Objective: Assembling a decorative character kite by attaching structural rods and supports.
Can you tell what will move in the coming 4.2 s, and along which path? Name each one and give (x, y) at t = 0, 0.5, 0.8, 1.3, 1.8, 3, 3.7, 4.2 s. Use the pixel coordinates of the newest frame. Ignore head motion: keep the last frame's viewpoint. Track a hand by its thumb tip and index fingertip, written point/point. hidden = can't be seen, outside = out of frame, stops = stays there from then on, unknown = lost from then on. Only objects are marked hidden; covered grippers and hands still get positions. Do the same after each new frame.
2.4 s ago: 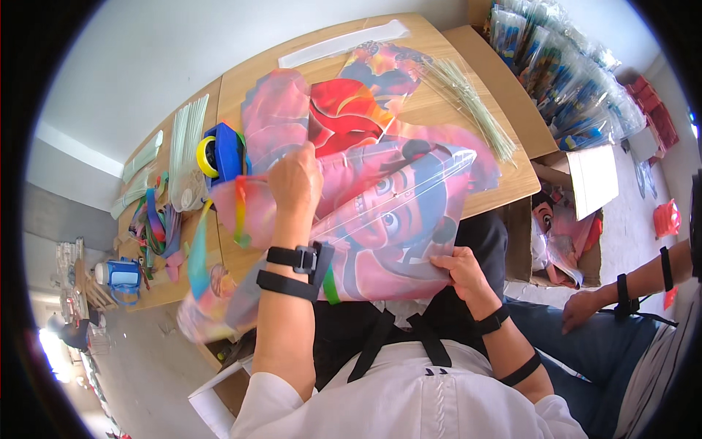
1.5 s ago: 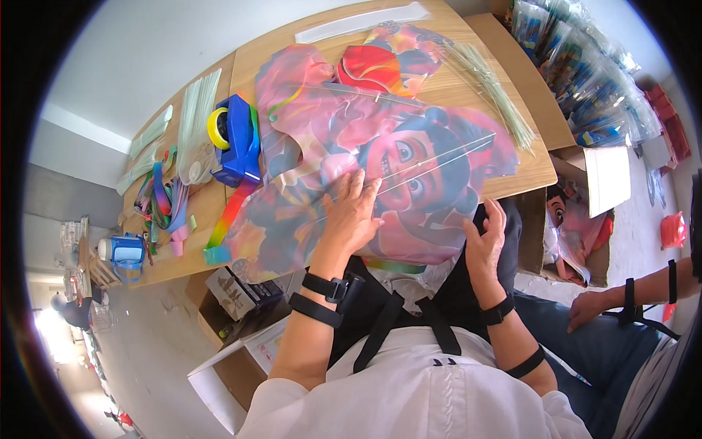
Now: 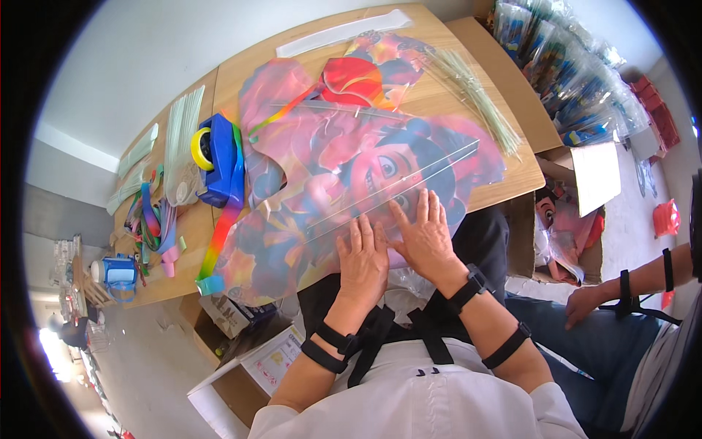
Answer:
left hand: (379, 253)/(376, 224) (349, 243)/(344, 232) (343, 238)/(340, 233) (332, 221)/(332, 218) (358, 252)/(354, 242) (351, 238)/(348, 213) (355, 249)/(355, 223) (353, 248)/(354, 221)
right hand: (392, 241)/(395, 201) (419, 204)/(436, 171) (422, 195)/(439, 163) (421, 209)/(428, 178) (424, 228)/(423, 197) (411, 214)/(420, 177) (409, 241)/(408, 206) (405, 240)/(404, 202)

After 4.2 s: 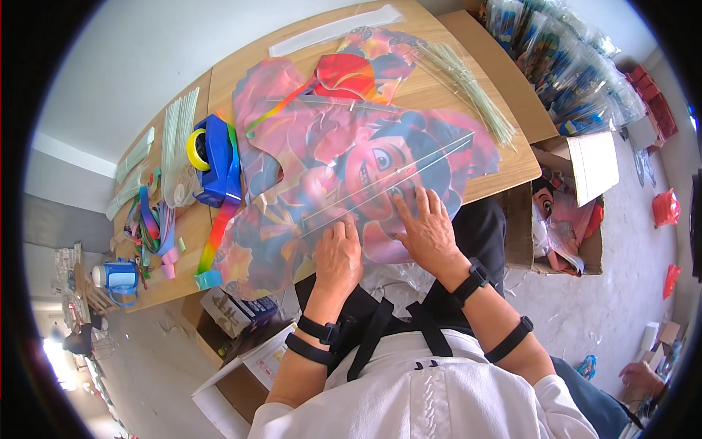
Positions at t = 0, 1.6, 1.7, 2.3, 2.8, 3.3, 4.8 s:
left hand: (351, 243)/(350, 216) (354, 245)/(351, 216) (354, 245)/(351, 216) (354, 242)/(350, 213) (355, 239)/(350, 213) (354, 242)/(354, 211) (379, 244)/(372, 209)
right hand: (402, 234)/(399, 195) (358, 204)/(375, 168) (358, 206)/(374, 169) (392, 258)/(387, 230) (394, 266)/(390, 222) (399, 264)/(393, 223) (426, 252)/(432, 248)

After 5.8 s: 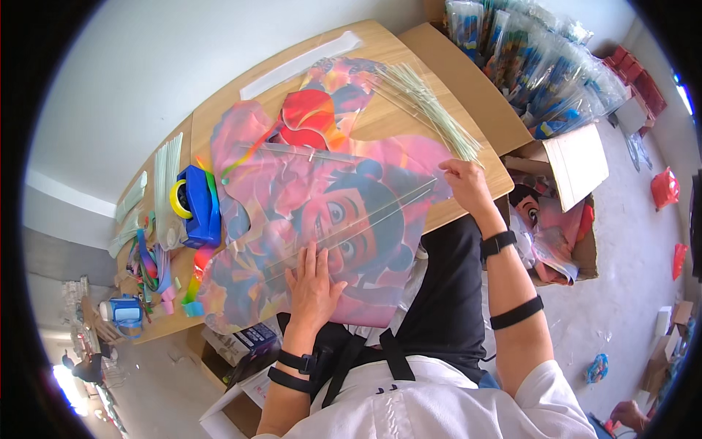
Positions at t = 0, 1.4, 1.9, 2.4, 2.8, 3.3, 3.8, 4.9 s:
pink cartoon character kite: (318, 225) (257, 350) (221, 414) outside outside outside outside outside
left hand: (340, 285)/(322, 251) (369, 325)/(335, 298) unknown

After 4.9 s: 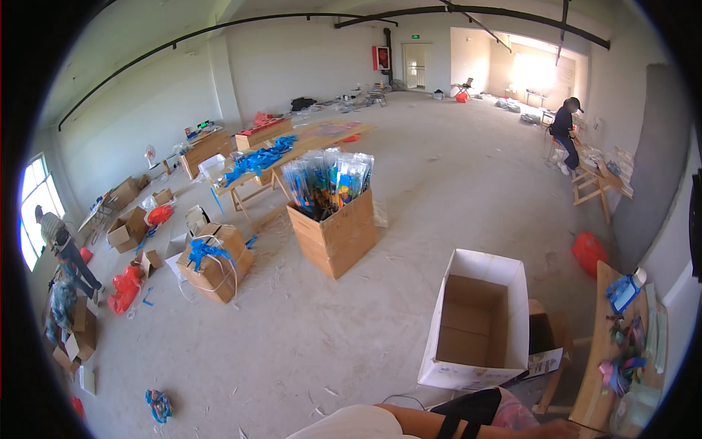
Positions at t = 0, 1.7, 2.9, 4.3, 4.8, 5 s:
pink cartoon character kite: (513, 412) (492, 405) (498, 389) (485, 405) (482, 409) (481, 409)

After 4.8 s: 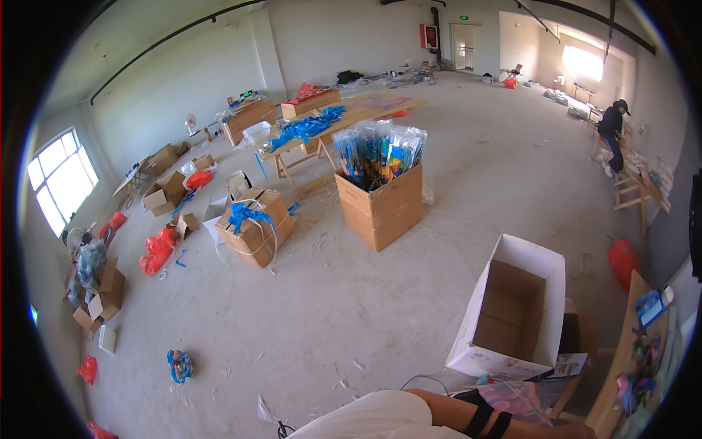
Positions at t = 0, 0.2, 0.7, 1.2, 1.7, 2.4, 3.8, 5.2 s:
pink cartoon character kite: (513, 401) (512, 400) (521, 401) (518, 401) (521, 385) (554, 339) (401, 279) (238, 163)
left hand: outside outside outside outside outside (600, 427)/(599, 425) (523, 269)/(510, 276) (380, 203)/(384, 203)

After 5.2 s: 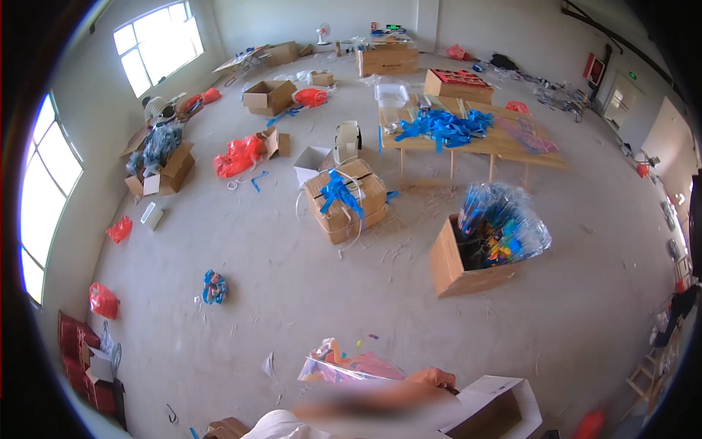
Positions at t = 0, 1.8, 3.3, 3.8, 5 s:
pink cartoon character kite: (351, 368) (344, 362) (333, 275) (318, 204) (353, 114)
left hand: (447, 393)/(450, 391) (446, 400)/(447, 397) (435, 283)/(436, 279) (400, 211)/(401, 211) (398, 129)/(396, 132)
right hand: outside (457, 399)/(459, 401) (437, 286)/(436, 286) (405, 210)/(406, 212) (426, 125)/(428, 119)

